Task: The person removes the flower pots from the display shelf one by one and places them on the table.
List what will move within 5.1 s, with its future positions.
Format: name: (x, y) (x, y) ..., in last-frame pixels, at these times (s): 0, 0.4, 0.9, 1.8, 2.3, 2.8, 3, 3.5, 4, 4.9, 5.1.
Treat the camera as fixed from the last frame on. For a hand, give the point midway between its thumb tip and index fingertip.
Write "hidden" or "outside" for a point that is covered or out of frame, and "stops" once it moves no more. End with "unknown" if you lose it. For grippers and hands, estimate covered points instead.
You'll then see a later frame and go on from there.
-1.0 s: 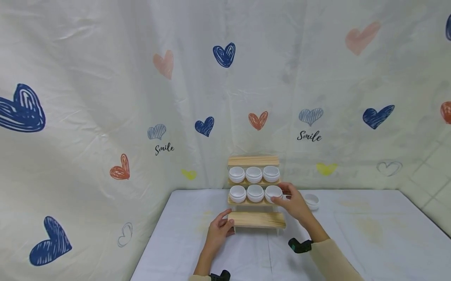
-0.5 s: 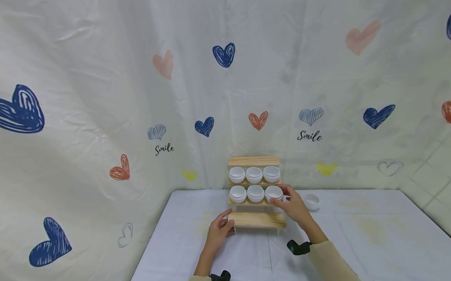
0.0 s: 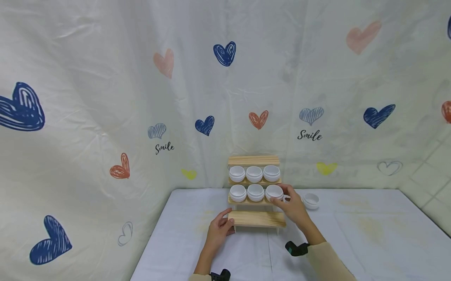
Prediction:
small white flower pot: (274, 194) (275, 193) (275, 194) (279, 195) (284, 197) (290, 202) (293, 202) (299, 204) (300, 207) (299, 212) (299, 213)
right hand: (280, 192) (280, 192) (280, 192) (284, 194) (290, 197) (296, 201) (297, 201) (304, 202) (306, 206) (306, 211) (306, 212)

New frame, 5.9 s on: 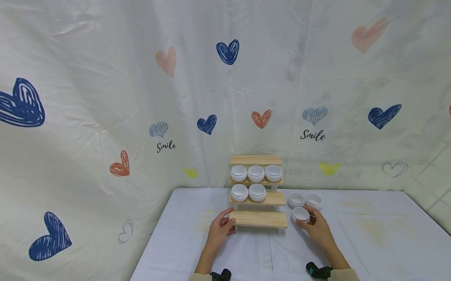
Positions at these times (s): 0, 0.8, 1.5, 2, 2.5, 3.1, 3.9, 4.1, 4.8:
right hand: (307, 215) (308, 214) (308, 213) (308, 213) (308, 213) (311, 205) (288, 200) (280, 197) (266, 191)

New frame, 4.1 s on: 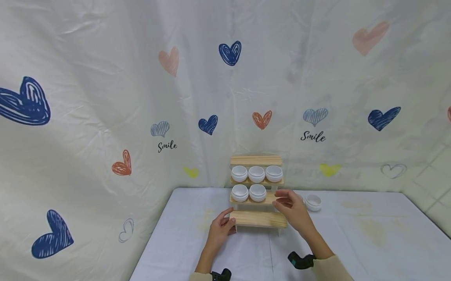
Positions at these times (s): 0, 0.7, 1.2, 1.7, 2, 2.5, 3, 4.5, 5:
small white flower pot: (258, 193) (258, 193) (258, 193) (258, 193) (260, 193) (262, 194) (265, 197) (276, 210) (278, 211)
right hand: (280, 197) (267, 191) (265, 192) (266, 193) (265, 192) (268, 194) (271, 196) (282, 209) (284, 210)

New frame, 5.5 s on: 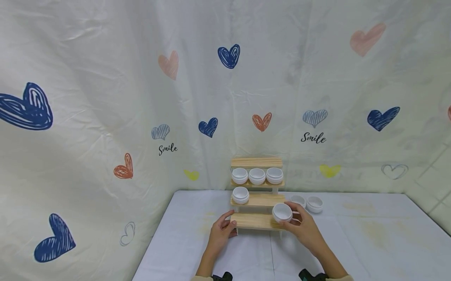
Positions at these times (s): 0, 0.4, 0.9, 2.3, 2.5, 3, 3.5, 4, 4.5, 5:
small white flower pot: (282, 213) (284, 213) (289, 211) (301, 212) (303, 212) (309, 213) (314, 213) (319, 214) (323, 216) (323, 217)
right hand: (288, 212) (290, 211) (294, 210) (307, 211) (310, 212) (315, 213) (320, 213) (326, 213) (330, 215) (331, 217)

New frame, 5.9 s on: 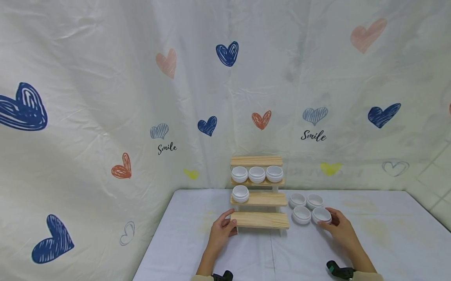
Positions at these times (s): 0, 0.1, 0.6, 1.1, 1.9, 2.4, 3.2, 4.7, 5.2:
right hand: (328, 215) (328, 215) (328, 215) (329, 215) (330, 213) (333, 210) (310, 205) (258, 196) (253, 194)

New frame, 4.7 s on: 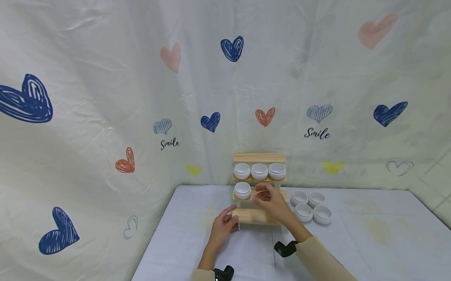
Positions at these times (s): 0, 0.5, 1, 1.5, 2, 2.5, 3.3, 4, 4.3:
small white flower pot: (242, 190) (242, 190) (242, 190) (242, 190) (243, 190) (245, 190) (251, 193) (262, 204) (266, 208)
right hand: (260, 193) (255, 191) (251, 190) (249, 189) (249, 190) (251, 190) (256, 193) (268, 205) (272, 208)

